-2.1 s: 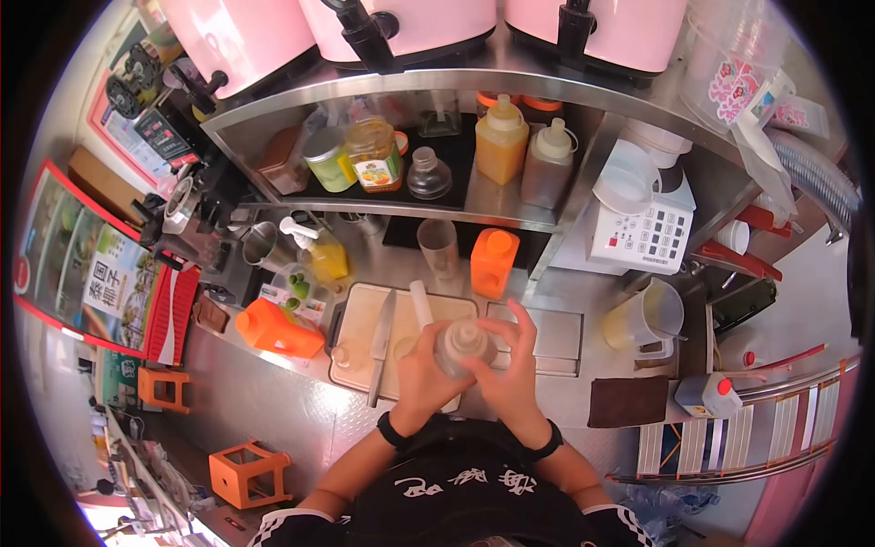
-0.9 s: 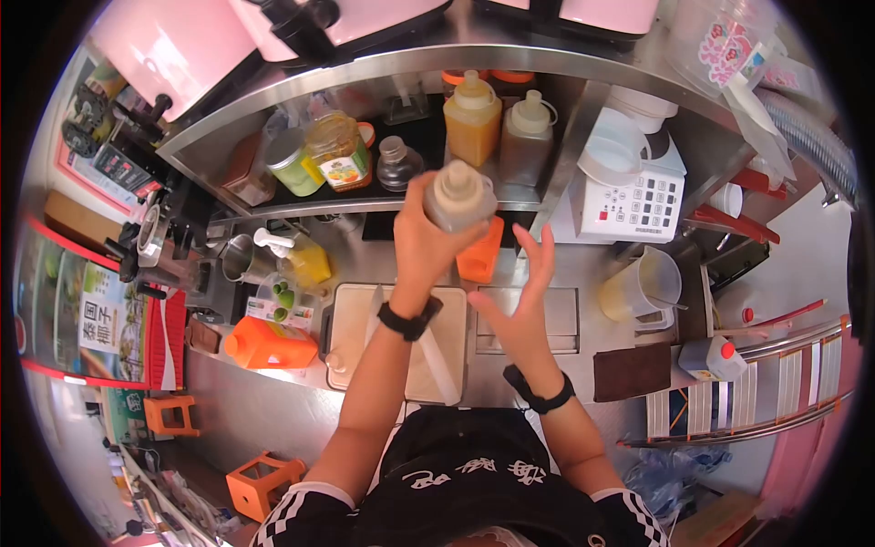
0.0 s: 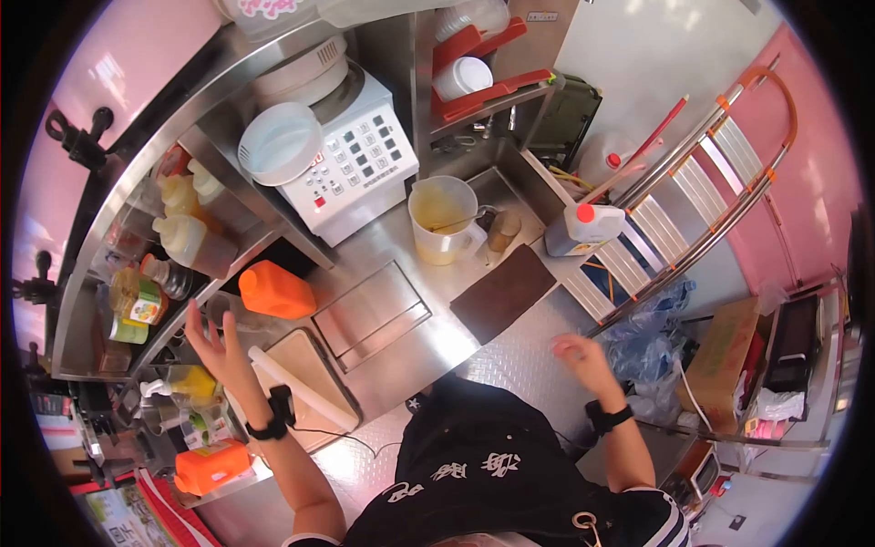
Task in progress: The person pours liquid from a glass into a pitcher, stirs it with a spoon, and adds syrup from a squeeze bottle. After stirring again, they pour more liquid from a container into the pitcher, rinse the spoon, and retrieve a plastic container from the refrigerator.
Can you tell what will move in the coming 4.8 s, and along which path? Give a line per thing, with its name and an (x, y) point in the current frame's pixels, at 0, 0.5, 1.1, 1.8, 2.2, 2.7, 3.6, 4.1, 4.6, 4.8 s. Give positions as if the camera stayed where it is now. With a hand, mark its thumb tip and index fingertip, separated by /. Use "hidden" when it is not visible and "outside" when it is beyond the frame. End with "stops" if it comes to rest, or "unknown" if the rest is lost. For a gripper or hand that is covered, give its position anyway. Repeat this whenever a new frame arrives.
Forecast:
left hand: (225, 314)/(193, 302) (510, 258)/(516, 258) (501, 169)/(501, 169) (492, 147)/(496, 147) (474, 176)/(475, 178) (491, 179)/(487, 169) (596, 221)/(580, 203) (577, 314)/(563, 302) (586, 507)/(578, 508) (549, 546)/outside
right hand: (563, 354)/(557, 341) (606, 147)/(597, 141) (478, 149)/(477, 147) (469, 155)/(469, 154) (486, 149)/(498, 154) (483, 155)/(495, 156) (520, 175)/(496, 155) (599, 221)/(587, 205) (597, 315)/(593, 295) (565, 387)/(558, 371)

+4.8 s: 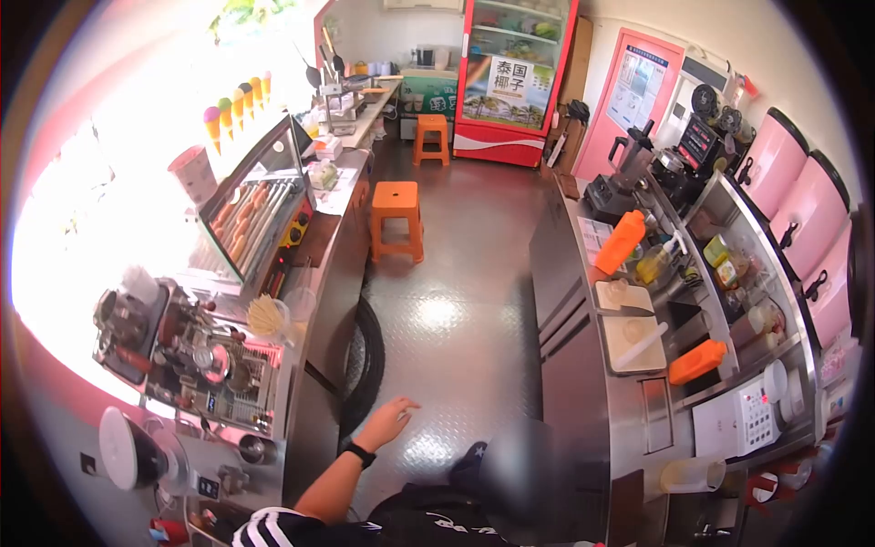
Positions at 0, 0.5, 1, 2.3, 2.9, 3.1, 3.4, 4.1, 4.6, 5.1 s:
plastic jug with red cap: hidden hidden (524, 258) (514, 137) hidden hidden hidden (489, 134) (492, 99) (492, 98)
red-framed glass refrigerator door: (513, 62) (513, 62) (513, 62) (513, 62) (512, 59) (508, 60) (523, 58) (588, 158) stops
left hand: (408, 415)/(416, 407) (370, 322)/(371, 320) (376, 298)/(379, 304) (465, 57)/(459, 55) (466, 44)/(463, 47) (471, 48)/(468, 48) (484, 59)/(484, 54) (464, 100)/(465, 102) (482, 103)/(482, 104) (493, 104)/(490, 103)
right hand: (574, 520)/(588, 518) (533, 373)/(544, 373) (519, 244)/(528, 246) (508, 133)/(513, 135) (499, 122)/(504, 124) (494, 127)/(498, 129) (484, 165)/(488, 167) (488, 132)/(491, 135) (491, 99)/(493, 100) (491, 96)/(492, 97)

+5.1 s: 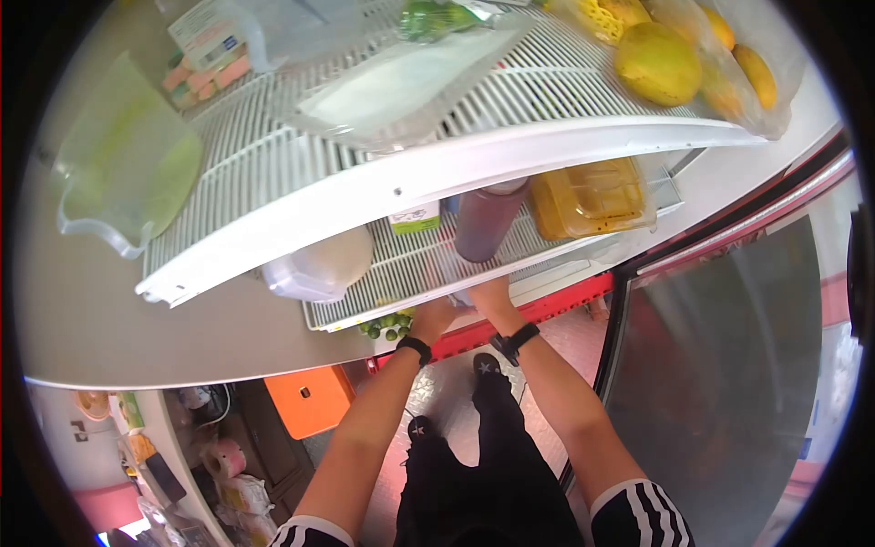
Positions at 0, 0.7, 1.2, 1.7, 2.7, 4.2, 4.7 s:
tray of small green limes: (388, 325) (390, 322) (400, 324) (402, 323) (402, 321) (398, 306) (384, 317)
left hand: (476, 311)/(456, 282) (437, 297)/(419, 272) (421, 295)/(405, 277) (412, 277)/(396, 262) (441, 302)/(425, 277) (425, 337)/(411, 311) (429, 491)/(427, 467)
right hand: (457, 269)/(463, 265) (460, 265)/(465, 258) (431, 251)/(435, 237) (437, 224)/(441, 209) (466, 329)/(476, 300) (412, 536)/(417, 521) outside

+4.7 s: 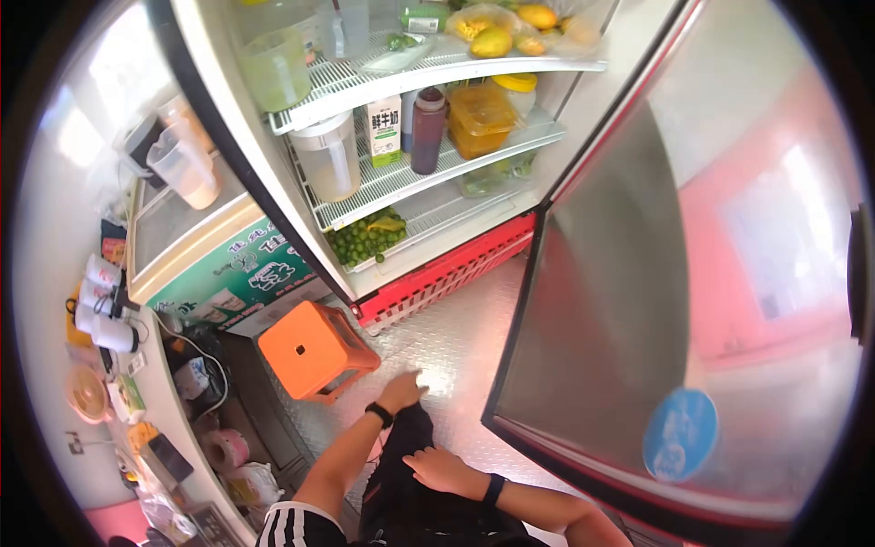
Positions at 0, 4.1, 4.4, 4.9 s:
left hand: (429, 389)/(422, 371) (438, 253)/(454, 238) (481, 159)/(472, 149) (480, 122)/(479, 133)
right hand: (415, 474)/(409, 463) (505, 448)/(516, 437) (478, 426)/(475, 417) (477, 401)/(476, 383)

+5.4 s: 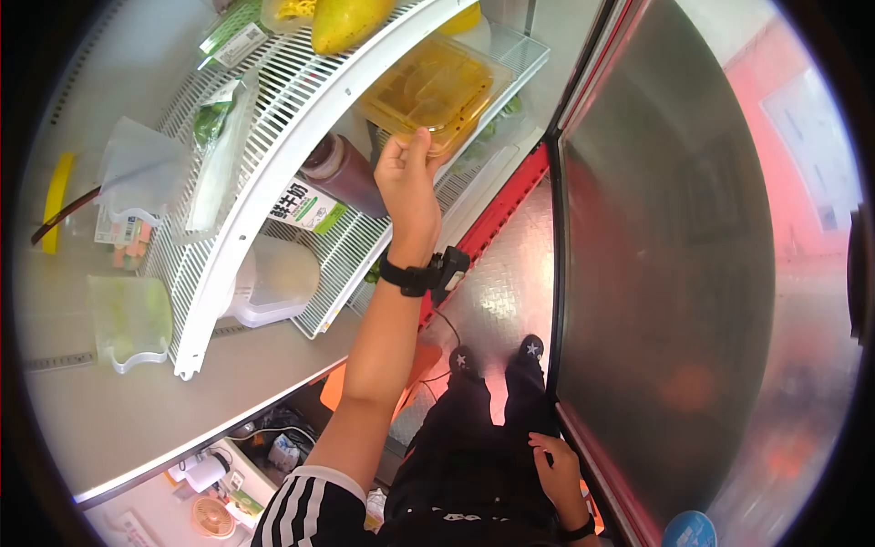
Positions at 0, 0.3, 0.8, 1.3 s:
red-framed glass refrigerator door: (690, 280) (690, 280) (690, 280) (711, 223)
clear lidded container of yellow pulp: (432, 93) (464, 174) (426, 447) outside
left hand: (420, 132)/(427, 143) (438, 243)/(442, 249) (390, 501)/(395, 496) outside
right hand: (537, 449)/(533, 436) (551, 472)/(547, 459) (557, 497)/(549, 484) outside/(603, 534)

